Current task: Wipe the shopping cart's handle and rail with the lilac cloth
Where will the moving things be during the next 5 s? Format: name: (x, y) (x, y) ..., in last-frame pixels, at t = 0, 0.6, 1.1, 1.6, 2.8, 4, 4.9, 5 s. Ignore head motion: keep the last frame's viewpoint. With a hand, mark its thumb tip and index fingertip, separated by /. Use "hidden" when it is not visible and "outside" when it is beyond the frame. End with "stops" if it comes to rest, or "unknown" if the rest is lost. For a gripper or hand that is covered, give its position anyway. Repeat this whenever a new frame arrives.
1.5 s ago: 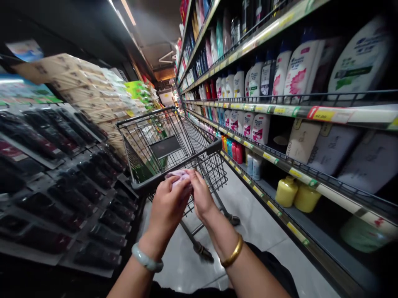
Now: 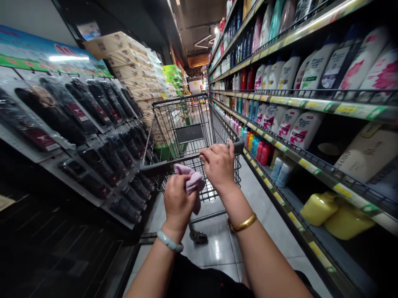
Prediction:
lilac cloth: (191, 179) (186, 171) (197, 176) (199, 177) (212, 195) (188, 158) (205, 182) (195, 178)
dark wire shopping cart: (188, 146) (189, 146) (190, 148) (193, 149) (195, 147) (199, 146) (192, 146) (189, 147)
left hand: (192, 184)/(191, 178) (188, 178)/(185, 172) (196, 182)/(196, 172) (198, 184)/(198, 175) (211, 201)/(214, 198) (194, 164)/(187, 149) (205, 185)/(203, 180) (203, 181)/(198, 173)
right hand: (202, 155)/(199, 153) (202, 155)/(200, 154) (202, 155)/(200, 153) (204, 154)/(201, 153) (203, 154)/(201, 153) (210, 152)/(202, 147) (198, 159)/(200, 159) (197, 161)/(199, 160)

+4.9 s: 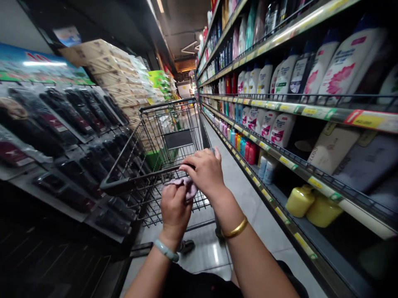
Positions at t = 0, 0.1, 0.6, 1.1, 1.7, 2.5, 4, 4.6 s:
lilac cloth: (188, 187) (176, 184) (184, 192) (154, 175) (160, 194) (183, 189) (195, 198) (199, 200)
dark wire shopping cart: (172, 153) (169, 154) (165, 157) (168, 156) (165, 158) (162, 157) (149, 160) (150, 161)
left hand: (188, 190)/(186, 185) (184, 186)/(179, 179) (188, 196)/(184, 186) (162, 180)/(143, 170) (168, 187)/(158, 185) (186, 187)/(182, 183) (189, 197)/(192, 188) (191, 202)/(194, 191)
right hand: (178, 166)/(181, 166) (177, 168)/(180, 166) (176, 168)/(181, 166) (174, 167)/(181, 167) (175, 167)/(180, 167) (183, 165)/(186, 159) (174, 168)/(178, 163) (178, 165)/(182, 161)

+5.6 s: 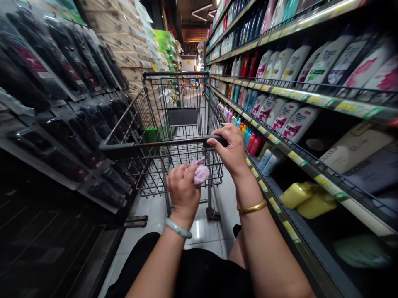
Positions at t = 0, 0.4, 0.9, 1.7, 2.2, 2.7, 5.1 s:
lilac cloth: (200, 173) (208, 180) (212, 184) (217, 179) (214, 170) (220, 133) (236, 158)
dark wire shopping cart: (176, 133) (177, 134) (181, 135) (182, 134) (191, 132) (202, 124) hidden
left hand: (197, 178)/(200, 169) (201, 183)/(205, 176) (203, 185)/(207, 178) (211, 181)/(214, 174) (207, 168)/(210, 161) (233, 138)/(221, 122) unknown
right hand: (207, 139)/(211, 136) (207, 140)/(211, 136) (207, 139)/(211, 136) (204, 139)/(209, 135) (212, 134)/(209, 134) (221, 142)/(221, 117) (227, 161)/(244, 136)

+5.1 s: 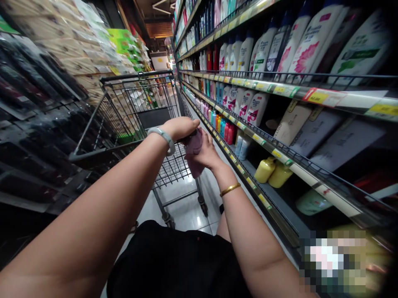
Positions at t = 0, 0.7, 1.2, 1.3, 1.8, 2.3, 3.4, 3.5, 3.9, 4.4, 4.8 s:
lilac cloth: (194, 150) (198, 140) (204, 149) (199, 146) (196, 142) (194, 154) (193, 152) (201, 147) (194, 160) (196, 152) (194, 167)
right hand: (186, 154)/(198, 129) (191, 139)/(199, 128) (201, 141)/(205, 138) (200, 136)/(205, 132) (195, 140)/(200, 129) (196, 140)/(203, 135) (192, 147)/(199, 138) (197, 148)/(205, 143) (193, 153)/(197, 147) (193, 154)/(198, 147) (194, 159)/(200, 156)

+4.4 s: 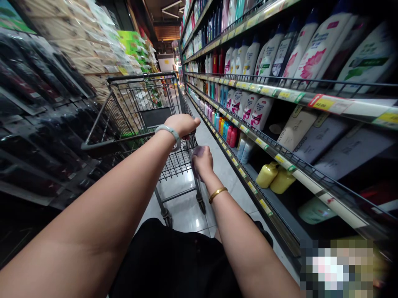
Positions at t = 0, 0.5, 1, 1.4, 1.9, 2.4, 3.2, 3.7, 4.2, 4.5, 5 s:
lilac cloth: (198, 153) (195, 168) (202, 178) (197, 162) (197, 161) (198, 140) (181, 138) (168, 137) (179, 140) (159, 137) (158, 141)
dark wire shopping cart: (150, 130) (149, 129) (150, 130) (148, 130) (148, 132) (152, 131) (163, 128) (162, 126) (165, 126) (164, 124) (158, 127)
left hand: (198, 120)/(190, 134) (198, 120)/(189, 133) (197, 120)/(188, 134) (196, 121)/(185, 135) (194, 125)/(181, 140) (195, 134)/(181, 143) (174, 138)/(163, 147) (159, 140)/(156, 139) (152, 136)/(147, 151) (141, 139)/(138, 156) (130, 144)/(130, 161)
right hand: (195, 154)/(200, 148) (195, 160)/(201, 157) (196, 161)/(200, 161) (196, 162)/(198, 155) (194, 153)/(193, 148) (195, 137)/(198, 129) (178, 141)/(182, 129) (166, 142)/(171, 129) (173, 141)/(179, 130) (154, 144)/(160, 128) (161, 146)/(157, 134)

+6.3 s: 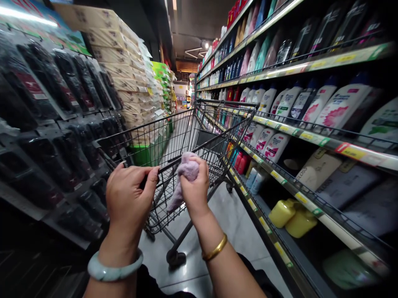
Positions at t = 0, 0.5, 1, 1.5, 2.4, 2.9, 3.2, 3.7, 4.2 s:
lilac cloth: (186, 173) (185, 176) (177, 179) (161, 185) (143, 198) (136, 203) (141, 200) (137, 213) (150, 203)
dark wire shopping cart: (188, 152) (188, 153) (184, 155) (176, 162) (173, 158) (175, 157) (174, 156) (173, 157) (171, 156)
left hand: (159, 172)/(158, 175) (156, 172)/(155, 174) (150, 172)/(154, 169) (147, 173)/(152, 171) (132, 180)/(92, 170) (126, 182)/(100, 171) (124, 183)/(95, 172) (121, 185)/(86, 174) (140, 172)/(133, 153)
right hand: (182, 175)/(186, 162) (183, 178)/(188, 163) (173, 183)/(175, 169) (160, 189)/(160, 178) (149, 199)/(143, 190) (143, 205)/(133, 198) (148, 202)/(140, 194) (133, 221)/(125, 219) (145, 209)/(141, 204)

